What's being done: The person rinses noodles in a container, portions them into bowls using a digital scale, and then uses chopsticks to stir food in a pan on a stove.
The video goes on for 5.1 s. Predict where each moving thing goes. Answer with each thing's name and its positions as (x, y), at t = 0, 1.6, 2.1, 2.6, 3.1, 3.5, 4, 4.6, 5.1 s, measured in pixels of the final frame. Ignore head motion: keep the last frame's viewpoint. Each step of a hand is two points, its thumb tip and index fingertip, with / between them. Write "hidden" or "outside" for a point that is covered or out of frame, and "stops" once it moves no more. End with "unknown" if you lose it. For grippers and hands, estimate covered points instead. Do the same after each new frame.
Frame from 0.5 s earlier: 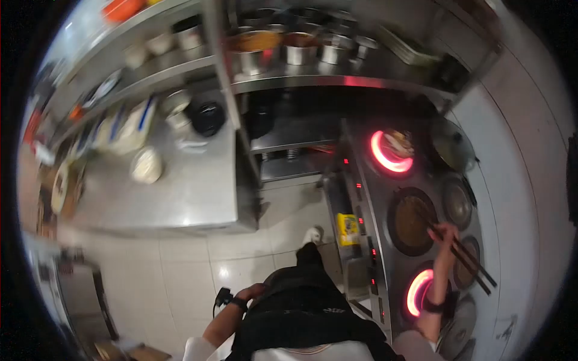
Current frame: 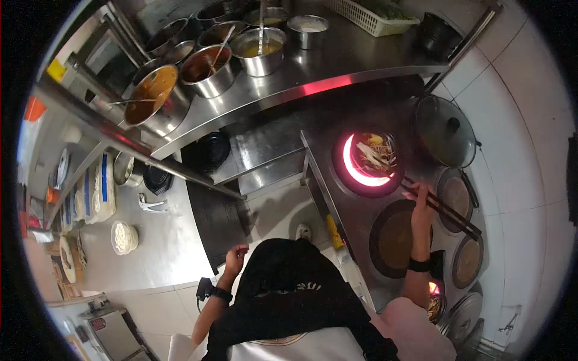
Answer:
pair of long dark chopsticks: (435, 204) (435, 186) (436, 186) (437, 186) (437, 185) (431, 180) (446, 166) (417, 174) (420, 170)
left hand: (243, 249)/(246, 248) (295, 101)/(305, 81) unknown
right hand: (423, 185)/(413, 187) (428, 168)/(419, 169) unknown

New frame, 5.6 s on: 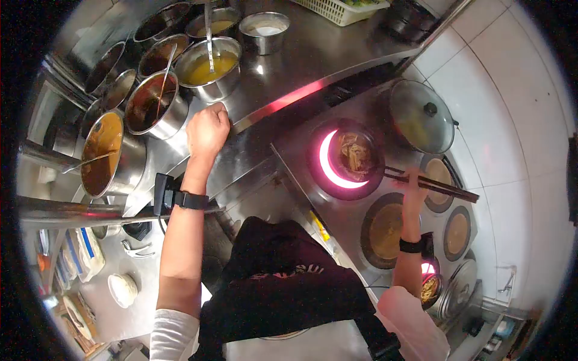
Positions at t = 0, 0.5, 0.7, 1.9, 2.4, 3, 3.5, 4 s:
pair of long dark chopsticks: (426, 183) (409, 173) (424, 170) hidden (425, 197) (405, 200) (414, 200) (421, 188)
right hand: (415, 170)/(407, 174) (393, 157)/(386, 162) (397, 158)/(397, 159) (330, 157)/(329, 149) (399, 178)/(394, 176) (389, 182)/(381, 182) (405, 185)/(399, 188) (402, 173)/(400, 176)

